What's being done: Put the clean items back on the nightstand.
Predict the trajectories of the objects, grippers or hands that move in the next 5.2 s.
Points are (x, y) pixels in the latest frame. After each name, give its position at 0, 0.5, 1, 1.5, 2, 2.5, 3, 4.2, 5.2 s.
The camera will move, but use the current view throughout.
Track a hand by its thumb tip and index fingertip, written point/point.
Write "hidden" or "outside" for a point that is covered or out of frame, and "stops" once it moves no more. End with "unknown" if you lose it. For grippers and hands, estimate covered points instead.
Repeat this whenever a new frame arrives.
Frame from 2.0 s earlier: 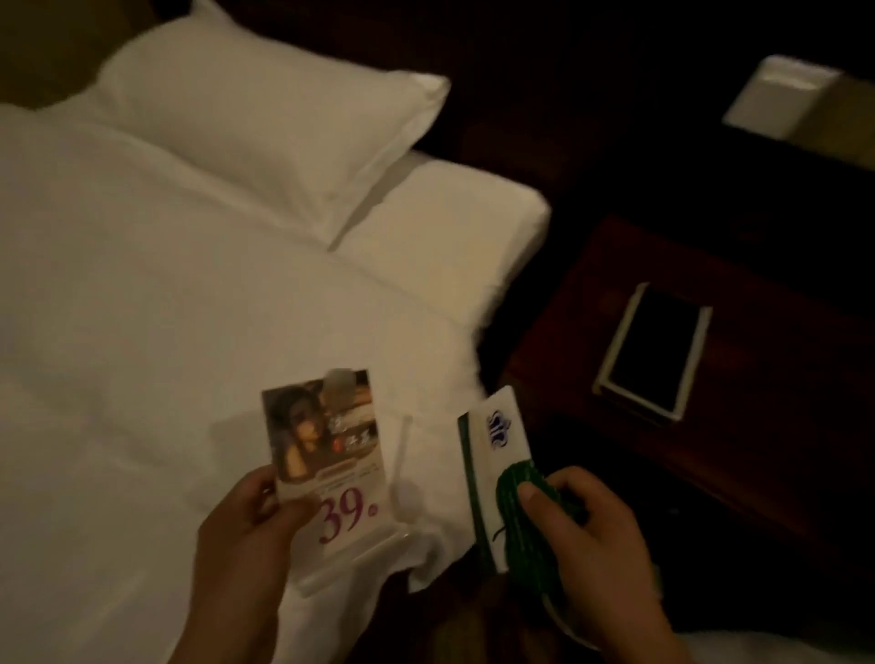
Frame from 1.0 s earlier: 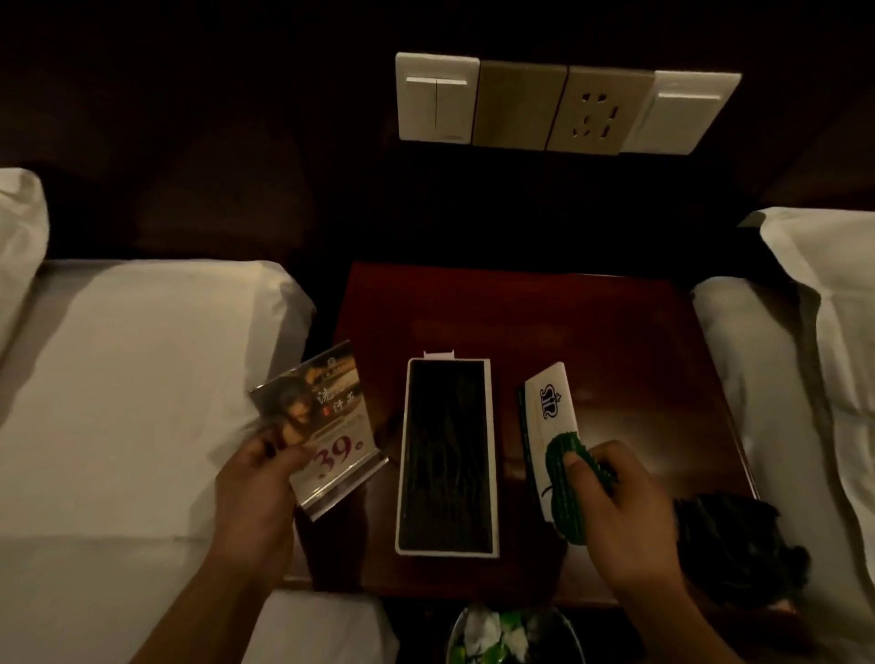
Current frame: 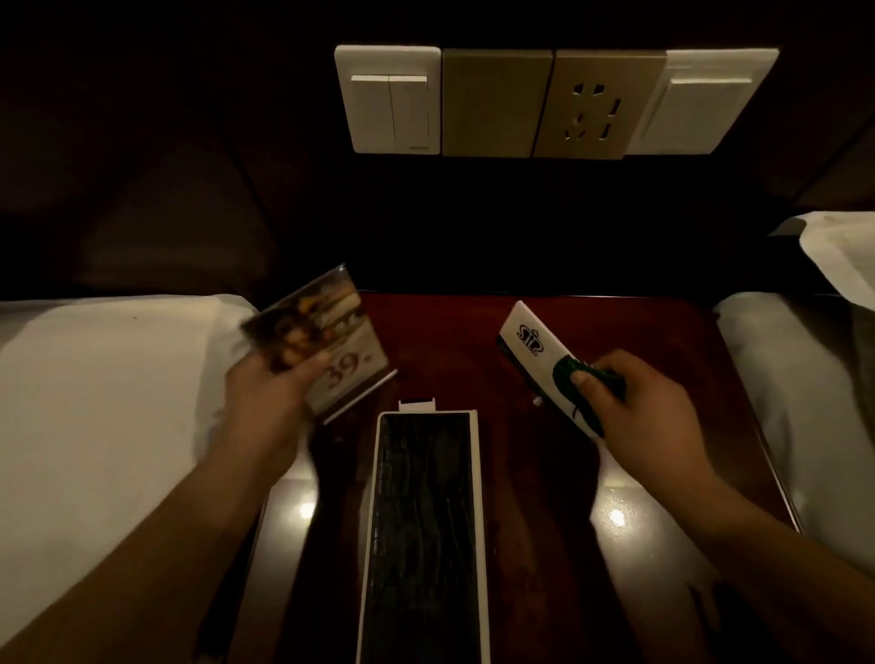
acrylic advertising stand with 39 price: (325, 342) (442, 312) (379, 302) (374, 303) (372, 302) (365, 300) stops
white sign with green leaf: (558, 370) (548, 379) (517, 328) (524, 316) (533, 320) (533, 320) (522, 319) (493, 321) (500, 315)
left hand: (327, 360)/(325, 342) (433, 321)/(438, 313) (374, 313)/(380, 298) (344, 309)/(338, 285) (330, 303)/(344, 297) (324, 300)/(341, 291) (341, 418)/(343, 392) (356, 425)/(354, 396) (356, 426)/(355, 395)
right hand: (578, 376)/(586, 385) (580, 389)/(581, 395) (544, 321)/(540, 316) (547, 310)/(576, 241) (401, 304)/(404, 286) (404, 303)/(412, 323) (542, 336)/(570, 270) (523, 296)/(506, 273) (546, 323)/(564, 280)

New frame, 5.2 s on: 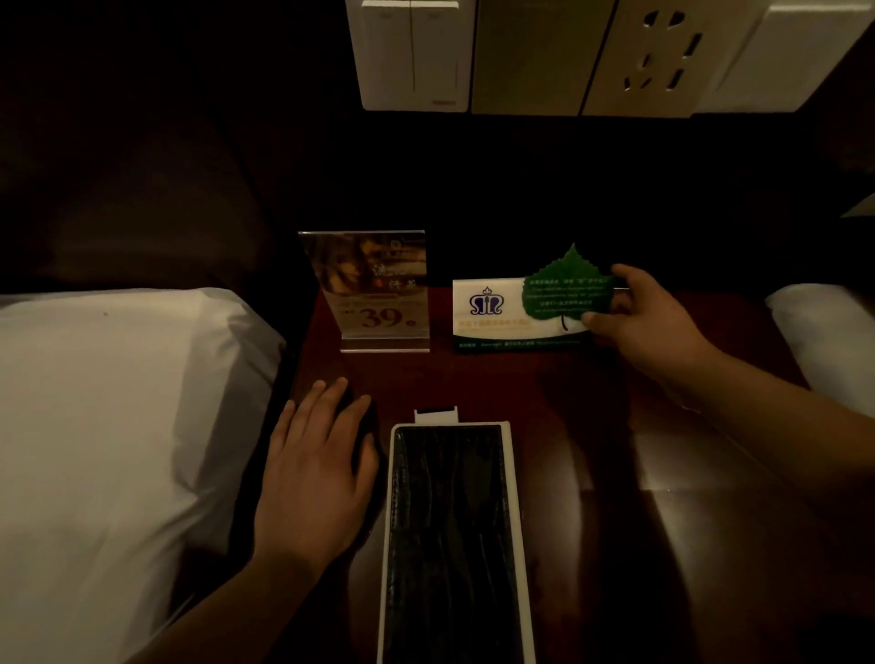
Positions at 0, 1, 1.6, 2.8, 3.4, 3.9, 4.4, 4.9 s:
black leather case with remote control: (453, 544) (447, 609) (433, 620) (423, 648) (429, 654) (398, 635) (340, 629) (342, 608)
left hand: (365, 438)/(362, 402) (409, 590)/(419, 604) outside/(385, 610) outside/(364, 603) outside/(416, 628) outside/(343, 584) outside/(292, 562) outside/(287, 550)
right hand: (585, 318)/(604, 268) (461, 632)/(449, 604) (491, 618)/(490, 558) (496, 468)/(483, 436) (547, 487)/(538, 455) (425, 583)/(438, 539) (370, 625)/(388, 555) (388, 438)/(392, 427)

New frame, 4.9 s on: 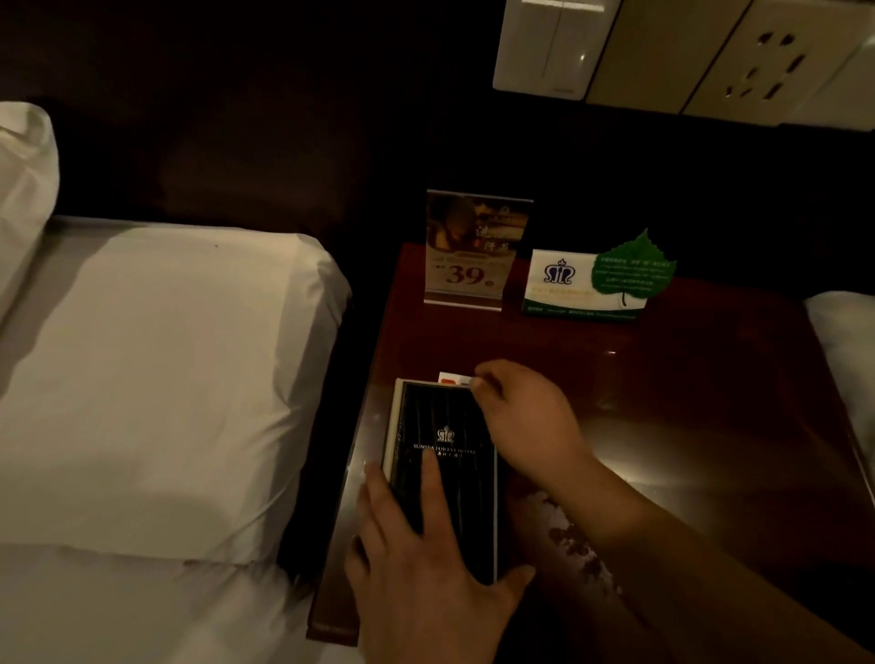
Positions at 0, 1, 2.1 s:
left hand: (552, 569)/(411, 440) (458, 553)/(392, 445) (394, 522)/(371, 463)
right hand: (477, 374)/(474, 368) (492, 474)/(502, 434) (477, 540)/(480, 490)

